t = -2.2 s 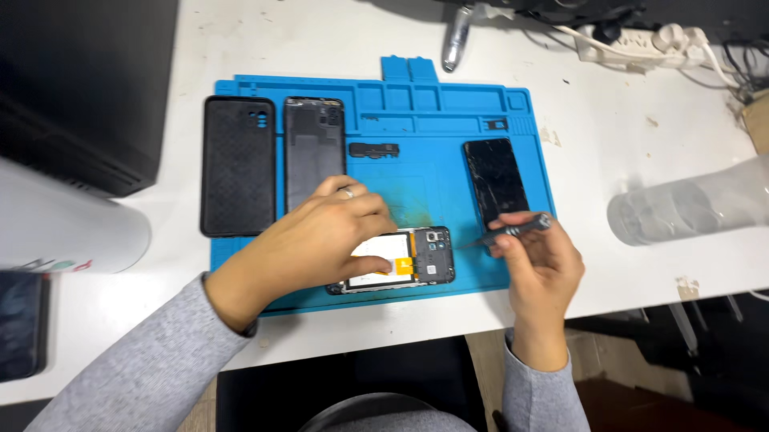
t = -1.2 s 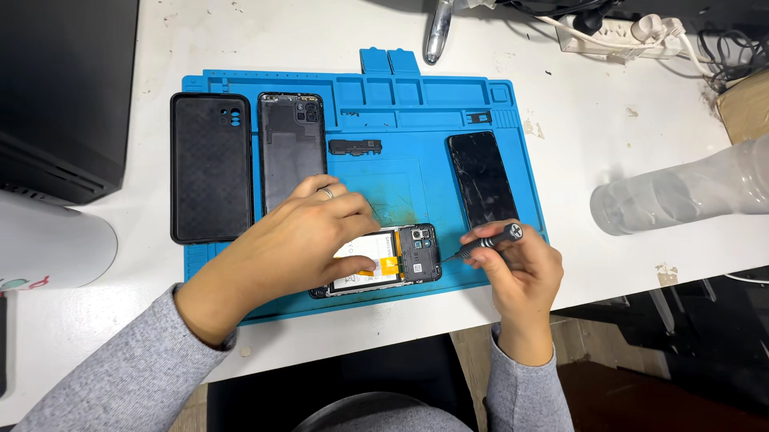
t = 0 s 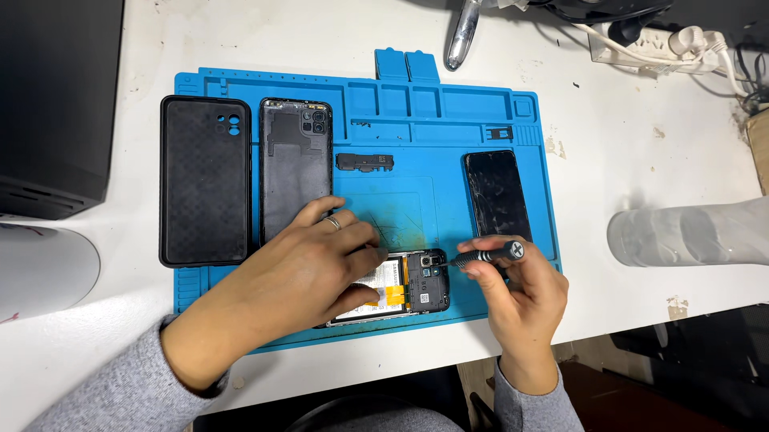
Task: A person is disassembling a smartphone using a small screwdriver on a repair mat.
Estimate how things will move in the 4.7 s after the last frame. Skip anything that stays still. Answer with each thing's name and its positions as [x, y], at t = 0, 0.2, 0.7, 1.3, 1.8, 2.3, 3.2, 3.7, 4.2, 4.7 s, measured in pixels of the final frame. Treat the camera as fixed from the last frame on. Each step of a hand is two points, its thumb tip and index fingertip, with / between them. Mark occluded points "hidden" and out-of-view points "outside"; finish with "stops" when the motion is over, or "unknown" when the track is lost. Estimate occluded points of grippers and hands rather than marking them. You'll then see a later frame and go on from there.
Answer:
right hand: [473, 259]/[480, 254] [471, 260]/[480, 253] [483, 258]/[465, 250] [481, 255]/[488, 247] [475, 269]/[481, 245] [478, 264]/[466, 238] [483, 258]/[469, 244] [488, 252]/[496, 233] [482, 258]/[480, 244] [474, 271]/[479, 256]

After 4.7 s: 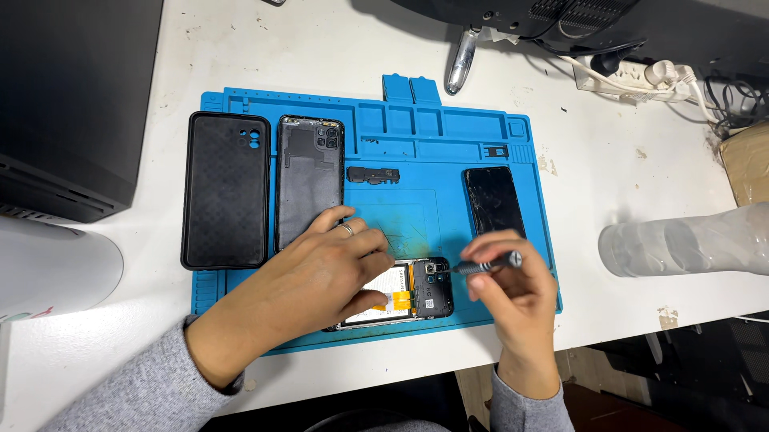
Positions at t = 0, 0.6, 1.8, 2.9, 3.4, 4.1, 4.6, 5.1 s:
small black precision screwdriver: [482, 265] [481, 267] [483, 267] [482, 272] [482, 265] [500, 263] [489, 287] [477, 309]
left hand: [387, 302]/[376, 272] [388, 299]/[374, 275] [388, 301]/[376, 274] [387, 303]/[376, 273] [388, 300]/[376, 275] [416, 299]/[417, 270] [403, 313]/[410, 271] [397, 316]/[404, 275]
right hand: [478, 273]/[483, 260] [474, 271]/[475, 265] [489, 269]/[487, 262] [472, 278]/[469, 270] [474, 269]/[471, 252] [497, 265]/[506, 258] [493, 284]/[491, 280] [488, 303]/[481, 302]

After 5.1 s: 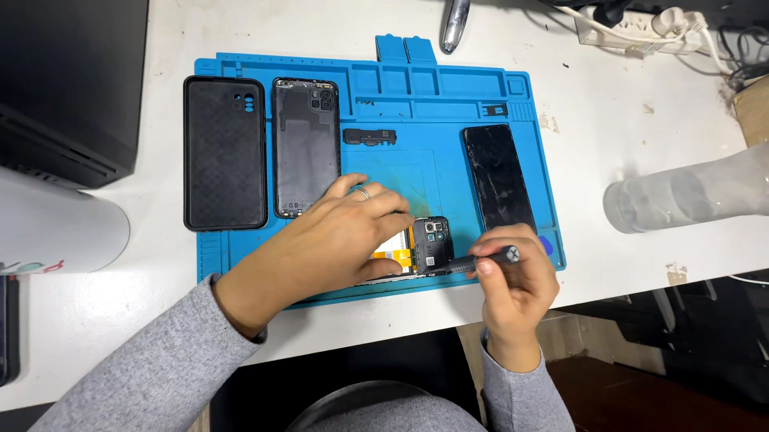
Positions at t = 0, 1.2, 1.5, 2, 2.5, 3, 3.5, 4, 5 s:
small black precision screwdriver: [475, 260] [453, 266] [453, 265] [449, 264] [458, 269] [460, 267] [459, 267] [454, 268] [467, 269]
right hand: [486, 254]/[479, 254] [455, 271]/[444, 263] [453, 271]/[450, 246] [450, 266]/[462, 248] [445, 266]/[469, 251] [438, 271]/[444, 265] [437, 269]/[449, 263] [449, 272]/[440, 251] [462, 273]/[460, 263]

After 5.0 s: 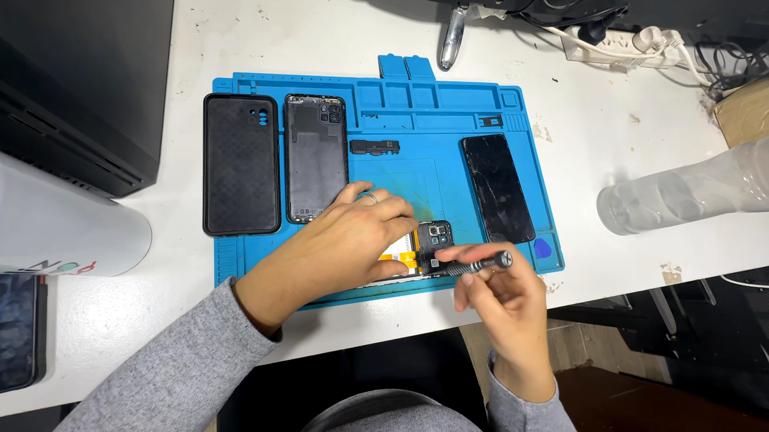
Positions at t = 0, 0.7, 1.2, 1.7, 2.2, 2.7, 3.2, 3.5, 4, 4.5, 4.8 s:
small black precision screwdriver: [471, 266] [497, 253] [493, 260] [489, 258] [492, 263] [486, 265] [485, 266] [486, 267] [485, 268] [481, 269] [484, 263]
left hand: [403, 274]/[412, 232] [402, 278]/[413, 231] [403, 262]/[414, 227] [403, 252]/[415, 232] [384, 237]/[411, 228] [378, 236]/[409, 231] [385, 236]/[406, 232] [386, 237]/[407, 231] [390, 239]/[405, 233] stops
right hand: [466, 270]/[465, 260] [498, 255]/[499, 244] [487, 264]/[484, 250] [486, 263]/[484, 249] [485, 266]/[483, 255] [481, 265]/[482, 259] [479, 267]/[479, 259] [480, 267]/[479, 259] [479, 266]/[480, 258] [483, 273]/[475, 261] [486, 269]/[475, 257]

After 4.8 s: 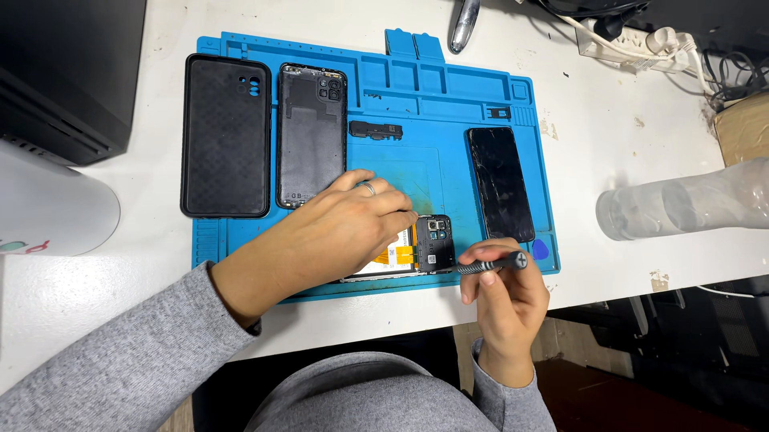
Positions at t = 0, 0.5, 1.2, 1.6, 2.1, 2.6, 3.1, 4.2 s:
small black precision screwdriver: [485, 265] [484, 273] [479, 280] [472, 272] [478, 267] [476, 268] [472, 267] [479, 278]
right hand: [487, 272]/[476, 258] [488, 278]/[471, 262] [474, 289]/[469, 274] [463, 275]/[477, 266] [470, 262]/[475, 263] [464, 271]/[469, 265] [472, 270]/[472, 243] [454, 288]/[453, 278]

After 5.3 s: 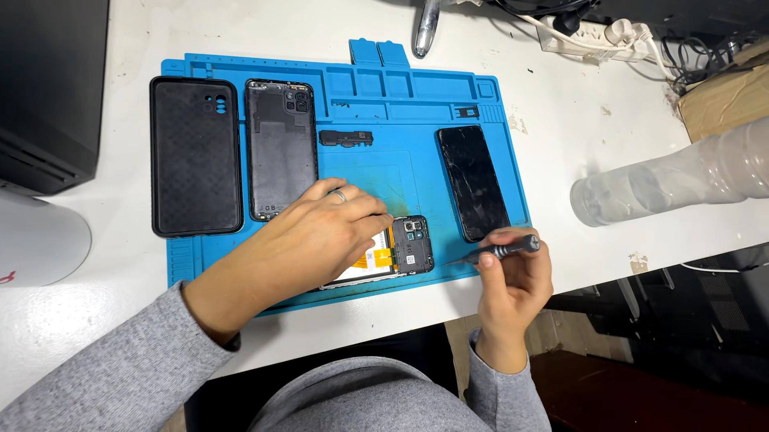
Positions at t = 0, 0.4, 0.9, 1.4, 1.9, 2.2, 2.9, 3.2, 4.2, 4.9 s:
small black precision screwdriver: [495, 252] [482, 251] [473, 257] [471, 253] [476, 254] [478, 246] [478, 258] [477, 251] [487, 241] [481, 243]
right hand: [490, 250]/[496, 245] [474, 253]/[482, 245] [465, 262]/[467, 249] [474, 255]/[477, 223] [480, 253]/[483, 247] [463, 253]/[482, 231] [466, 258]/[467, 253] [469, 255]/[474, 248] [480, 242]/[489, 230] [469, 243]/[483, 242]

